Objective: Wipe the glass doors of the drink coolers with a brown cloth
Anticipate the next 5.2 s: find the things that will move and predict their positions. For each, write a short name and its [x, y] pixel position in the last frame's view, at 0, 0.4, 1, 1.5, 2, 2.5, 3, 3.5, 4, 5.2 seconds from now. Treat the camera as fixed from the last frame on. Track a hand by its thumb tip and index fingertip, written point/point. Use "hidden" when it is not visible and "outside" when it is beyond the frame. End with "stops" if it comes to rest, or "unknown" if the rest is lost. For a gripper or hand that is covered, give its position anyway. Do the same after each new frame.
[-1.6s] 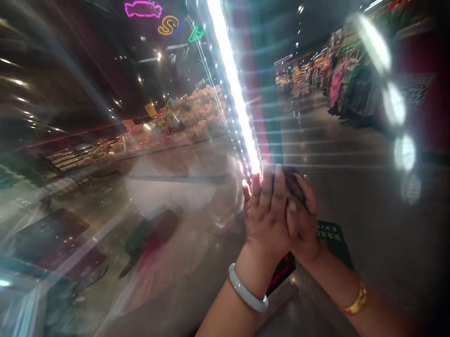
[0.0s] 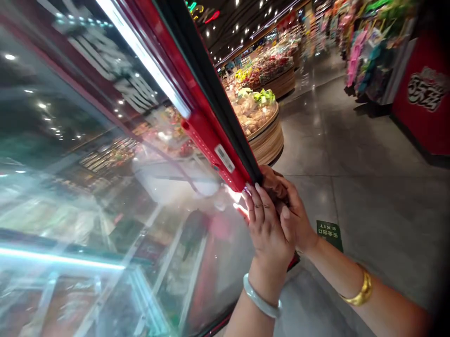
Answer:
brown cloth: [268, 192] [256, 188] [232, 156] hidden hidden hidden hidden hidden hidden hidden
red-framed glass cooler door: [127, 178] [56, 193] outside hidden hidden hidden hidden hidden hidden hidden
left hand: [280, 212]/[259, 190] [268, 217]/[240, 194] [242, 207]/[151, 150] unknown

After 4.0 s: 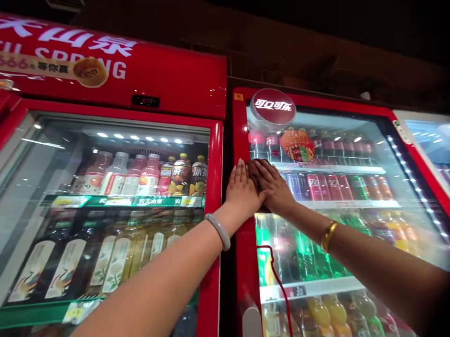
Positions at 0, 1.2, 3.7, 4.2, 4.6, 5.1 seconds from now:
brown cloth: [256, 176] [311, 176] hidden hidden hidden [367, 183]
red-framed glass cooler door: [334, 234] [334, 254] stops
left hand: [270, 189]/[248, 167] [290, 188]/[280, 168] [316, 179]/[306, 163] [333, 173]/[324, 159] [336, 174]/[332, 160] [339, 175]/[334, 162]
right hand: [256, 186]/[251, 168] [308, 176]/[305, 163] unknown

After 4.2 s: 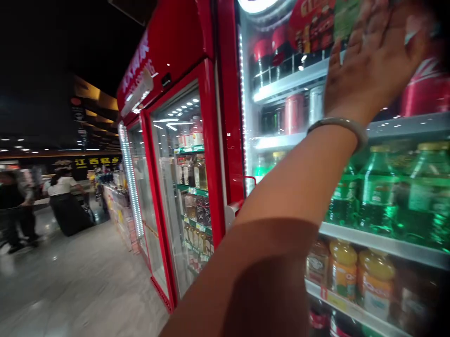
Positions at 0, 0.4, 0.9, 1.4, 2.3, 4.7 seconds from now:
left hand: [405, 37]/[389, 3] [419, 36]/outside [433, 33]/outside [430, 33]/outside unknown

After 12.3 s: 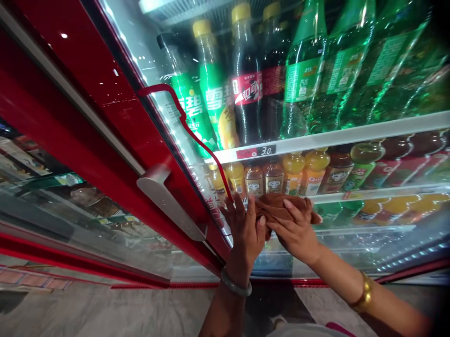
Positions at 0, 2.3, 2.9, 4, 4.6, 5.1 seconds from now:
brown cloth: [283, 210] outside outside outside outside outside
left hand: [256, 216]/[250, 197] [440, 210]/outside outside outside outside [444, 234]/outside
right hand: [282, 219]/[269, 221] outside outside outside outside outside

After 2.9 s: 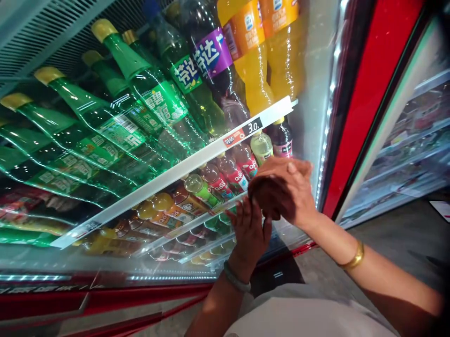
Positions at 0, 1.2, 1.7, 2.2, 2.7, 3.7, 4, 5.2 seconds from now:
brown cloth: [273, 191] [332, 178] [319, 193] [306, 205] [289, 215] [258, 232] [253, 248] [212, 267]
left hand: [266, 217]/[254, 202] [317, 205]/[317, 185] [294, 216]/[291, 199] [278, 225]/[273, 213] [258, 231]/[250, 225] [242, 246]/[236, 234] [235, 249]/[227, 240] [199, 272]/[188, 271]
right hand: [273, 196]/[268, 183] [317, 196]/[332, 175] [307, 205]/[320, 185] [292, 214]/[296, 199] unknown

